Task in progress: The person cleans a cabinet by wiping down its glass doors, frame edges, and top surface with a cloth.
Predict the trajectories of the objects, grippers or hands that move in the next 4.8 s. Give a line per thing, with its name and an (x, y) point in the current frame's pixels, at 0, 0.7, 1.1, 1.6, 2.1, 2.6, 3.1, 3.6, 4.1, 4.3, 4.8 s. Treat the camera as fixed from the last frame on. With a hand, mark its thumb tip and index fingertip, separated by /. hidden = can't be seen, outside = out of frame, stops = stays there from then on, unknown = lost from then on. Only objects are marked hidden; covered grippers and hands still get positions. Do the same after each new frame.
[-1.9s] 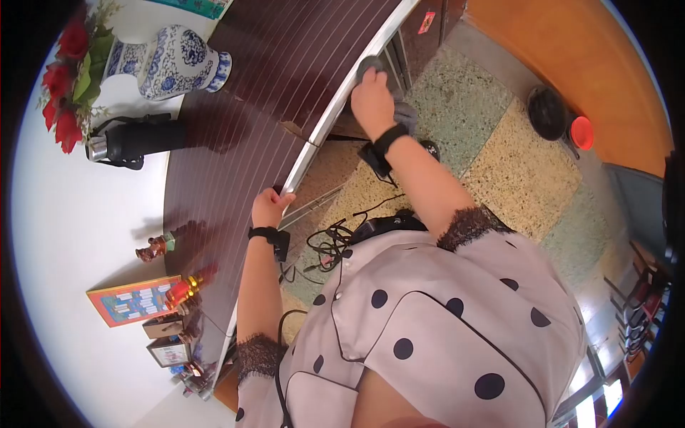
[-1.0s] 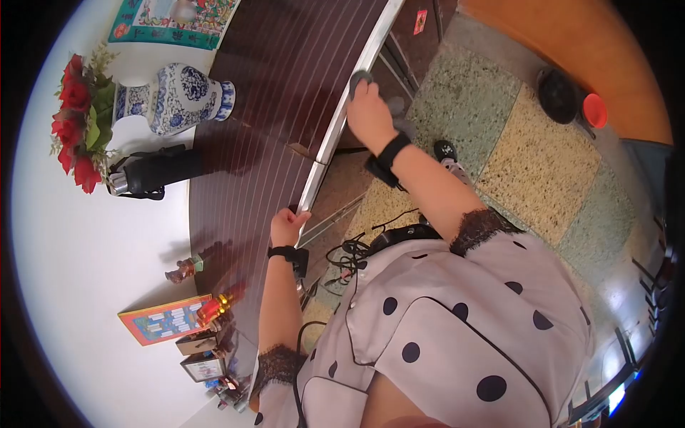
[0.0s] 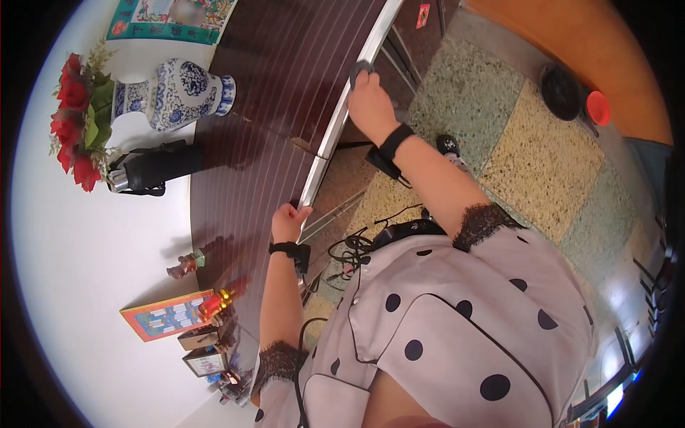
gray cleaning cloth: (361, 71) (360, 75) (357, 84) (361, 72) (376, 77) (368, 76) (362, 90) (367, 85) (366, 81) (364, 89) (364, 79)
left hand: (309, 208)/(293, 219) (309, 208)/(293, 220) (309, 209)/(293, 220) (322, 178)/(303, 165) (338, 142)/(331, 88) stops
right hand: (356, 95)/(363, 80) (359, 98)/(363, 87) (361, 102)/(363, 91) (365, 95)/(366, 81) (376, 105)/(377, 85) (363, 99)/(370, 81) (360, 113)/(365, 96) (366, 111)/(369, 93) (368, 106)/(368, 88) (367, 110)/(368, 92) (364, 105)/(367, 87)

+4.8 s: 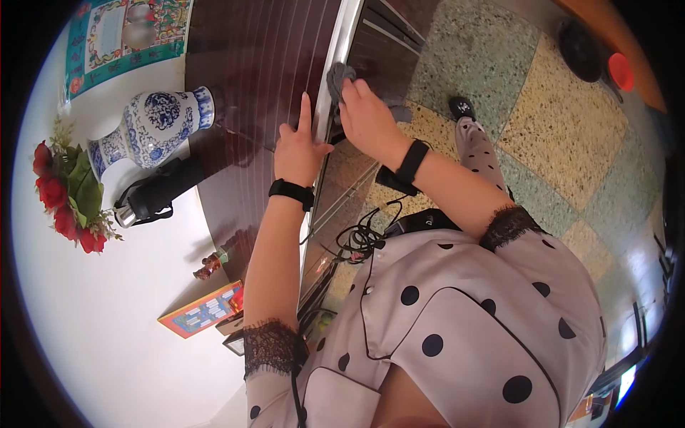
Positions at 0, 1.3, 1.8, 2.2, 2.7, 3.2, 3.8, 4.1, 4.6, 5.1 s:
gray cleaning cloth: (339, 77) (339, 91) (343, 81) (341, 86) (339, 58) (478, 54) (570, 184) (557, 201) (557, 342) (553, 334)
left hand: (325, 151)/(303, 95) (325, 152)/(303, 96) (326, 151)/(303, 95) (326, 151)/(303, 96) (325, 150)/(302, 96) (326, 149)/(302, 95) (361, 203)/(323, 161) (365, 283)/(325, 255) (492, 320)/(469, 353) (497, 344)/(488, 338)
right hand: (343, 110)/(344, 87) (348, 117)/(346, 94) (346, 111)/(349, 88) (344, 115)/(347, 92) (343, 87)/(344, 65) (477, 54)/(476, 40) (594, 176)/(598, 157) (556, 202)/(561, 170) (600, 351)/(587, 365) (596, 332)/(594, 321)

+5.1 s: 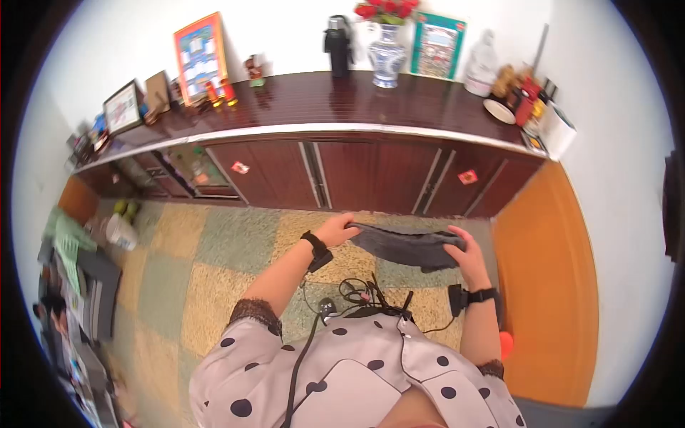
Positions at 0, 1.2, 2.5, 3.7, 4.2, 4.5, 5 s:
gray cleaning cloth: (407, 247) (416, 253) (193, 183) (214, 120) (206, 120) (214, 107) (210, 113)
left hand: (359, 232)/(353, 229) (404, 268)/(396, 247) (177, 190)/(180, 184) (156, 141)/(156, 138) (164, 130)/(162, 127) stops
right hand: (447, 247)/(450, 229) (446, 231)/(433, 230) (203, 171)/(202, 173) (207, 130)/(206, 125) (204, 125)/(204, 120) (212, 110)/(214, 108) (209, 116)/(210, 113)

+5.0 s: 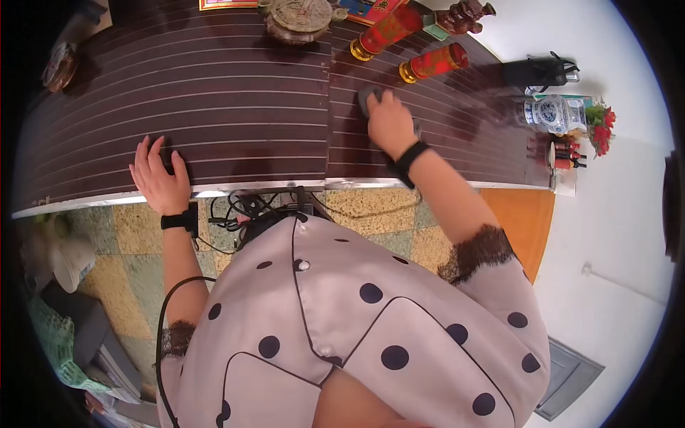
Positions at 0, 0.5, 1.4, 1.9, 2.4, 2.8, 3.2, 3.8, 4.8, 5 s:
gray cleaning cloth: (372, 102) (362, 121) (343, 68) (325, 140) (289, 70) (318, 60) (303, 59) (298, 62) (291, 59) (300, 71)
right hand: (375, 114)/(376, 104) (361, 131)/(360, 119) (347, 82)/(347, 71) (307, 157)/(289, 143) (276, 76)/(280, 69) (315, 73)/(316, 65) (307, 74)/(303, 65) (306, 76)/(294, 64) (307, 73)/(292, 61) (314, 82)/(298, 70)

